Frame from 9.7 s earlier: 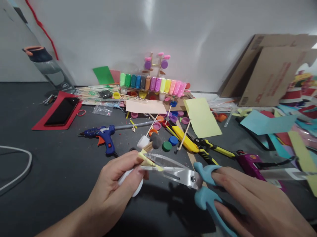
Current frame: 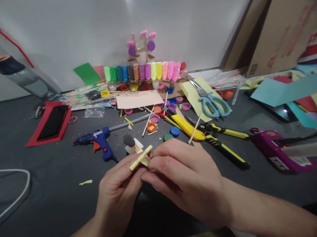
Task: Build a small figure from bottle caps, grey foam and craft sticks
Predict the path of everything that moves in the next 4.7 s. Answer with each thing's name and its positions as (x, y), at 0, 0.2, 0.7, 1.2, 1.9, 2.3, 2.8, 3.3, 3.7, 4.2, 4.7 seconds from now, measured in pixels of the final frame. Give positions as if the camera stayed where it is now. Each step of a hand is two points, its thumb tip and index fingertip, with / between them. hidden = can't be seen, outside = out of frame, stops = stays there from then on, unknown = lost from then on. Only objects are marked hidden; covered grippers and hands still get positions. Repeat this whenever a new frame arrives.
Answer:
craft stick figure with white caps and grey foam: (140, 155) (138, 157) (143, 160) (145, 160) (143, 165) (131, 158) (102, 139) (104, 135) (114, 139) (127, 146) (130, 145)
dark grey foam disc: hidden hidden hidden hidden hidden (143, 154) (143, 154) (127, 156) (129, 156) (138, 155) (140, 156)
left hand: (146, 166)/(154, 150) (145, 166)/(149, 148) (150, 164)/(155, 151) (152, 165)/(152, 156) (143, 157)/(146, 156) (130, 151)/(134, 153) (99, 137)/(102, 127) (103, 137)/(102, 123) (113, 142)/(114, 128) (136, 154)/(142, 140) (137, 158)/(146, 144)
right hand: (143, 171)/(150, 174) (146, 162)/(148, 167) (151, 157)/(153, 168) (154, 152)/(154, 161) (167, 132)/(166, 137) (167, 125)/(171, 132) (157, 141)/(159, 144) (133, 163)/(133, 151) (141, 156)/(138, 150) (148, 162)/(143, 156) (146, 161)/(143, 158)

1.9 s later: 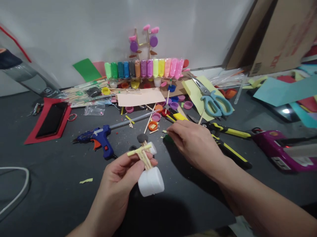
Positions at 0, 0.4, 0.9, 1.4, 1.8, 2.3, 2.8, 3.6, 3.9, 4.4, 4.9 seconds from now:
craft stick figure with white caps and grey foam: (147, 164) (134, 157) (105, 137) (105, 133) (116, 138) (130, 144) (133, 143) (136, 143) (136, 144) (136, 144) (142, 140)
dark grey foam disc: hidden (147, 153) (147, 153) (130, 155) (133, 155) (147, 156) (148, 156) (147, 162) (148, 164) (149, 166) hidden
left hand: (146, 156)/(149, 155) (134, 149)/(137, 151) (102, 135)/(105, 124) (106, 135)/(105, 120) (116, 140)/(117, 126) (139, 153)/(145, 138) (140, 157)/(150, 142) (141, 154)/(147, 139) (141, 155)/(149, 141) (141, 154)/(150, 141) (151, 156)/(158, 146)
right hand: (170, 131)/(169, 136) (170, 123)/(175, 131) (159, 140)/(162, 143) (134, 162)/(135, 150) (143, 155)/(140, 149) (152, 161)/(147, 155) (150, 160)/(147, 157) (150, 165)/(148, 156) (151, 163)/(151, 159) (152, 169)/(154, 157) (162, 173)/(166, 158)

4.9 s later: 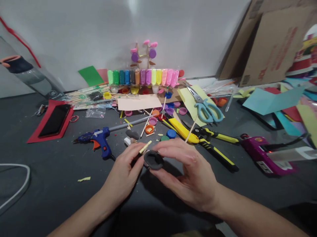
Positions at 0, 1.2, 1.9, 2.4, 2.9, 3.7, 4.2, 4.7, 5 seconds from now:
craft stick figure with white caps and grey foam: (138, 142) (126, 145) stops
dark grey foam disc: (154, 160) (133, 167) (133, 166) (132, 165) (133, 168) (132, 165) (135, 168) stops
left hand: (145, 156)/(152, 147) (142, 164)/(146, 162) (140, 165)/(147, 162) (142, 160)/(150, 159) (144, 165)/(152, 163) (144, 162)/(152, 160) (147, 162)/(153, 161) (146, 164)/(154, 162) (146, 165)/(155, 165)
right hand: (153, 169)/(155, 155) (140, 183)/(138, 165) (144, 188)/(134, 157) (142, 192)/(132, 154) (146, 189)/(134, 160) (146, 184)/(136, 153) (144, 174)/(132, 156) (142, 179)/(131, 157) (145, 180)/(132, 154)

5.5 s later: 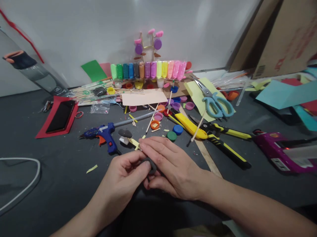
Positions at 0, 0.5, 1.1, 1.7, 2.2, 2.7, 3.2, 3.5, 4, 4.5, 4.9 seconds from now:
left hand: (152, 162)/(161, 167) (153, 158)/(161, 150) (152, 154)/(158, 147) (151, 155)/(158, 155) (149, 156)/(151, 161) (156, 169)/(158, 172) (157, 167)/(159, 173) (154, 159)/(154, 164) (152, 154)/(154, 153) (150, 154)/(152, 156) (153, 155)/(154, 159)
right hand: (147, 191)/(140, 148) (146, 184)/(139, 143) (145, 180)/(140, 142) (142, 185)/(139, 143) (159, 169)/(144, 151) (160, 170)/(151, 171) (160, 170)/(148, 158) (160, 176)/(156, 165) (159, 172)/(152, 160) (156, 172)/(152, 162) (159, 171)/(152, 166)

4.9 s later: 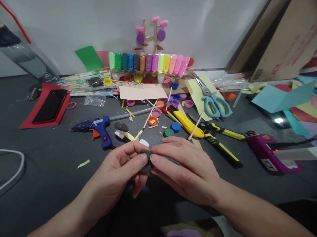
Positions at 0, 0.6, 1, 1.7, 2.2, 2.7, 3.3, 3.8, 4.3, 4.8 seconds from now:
left hand: (151, 152)/(152, 155) (152, 153)/(152, 156) (150, 152)/(152, 153) (146, 151)/(150, 151) (145, 156)/(148, 158) (143, 154)/(148, 151) (152, 154)/(153, 151) (153, 155)/(157, 151) (152, 151)/(153, 153) (151, 153)/(156, 153)
right hand: (157, 168)/(150, 163) (160, 165)/(150, 166) (160, 167)/(151, 164) (149, 173)/(143, 146) (146, 179)/(140, 147) (144, 179)/(140, 143) (155, 163)/(137, 145) (146, 189)/(140, 139) (144, 186)/(140, 135) (149, 167)/(137, 142)

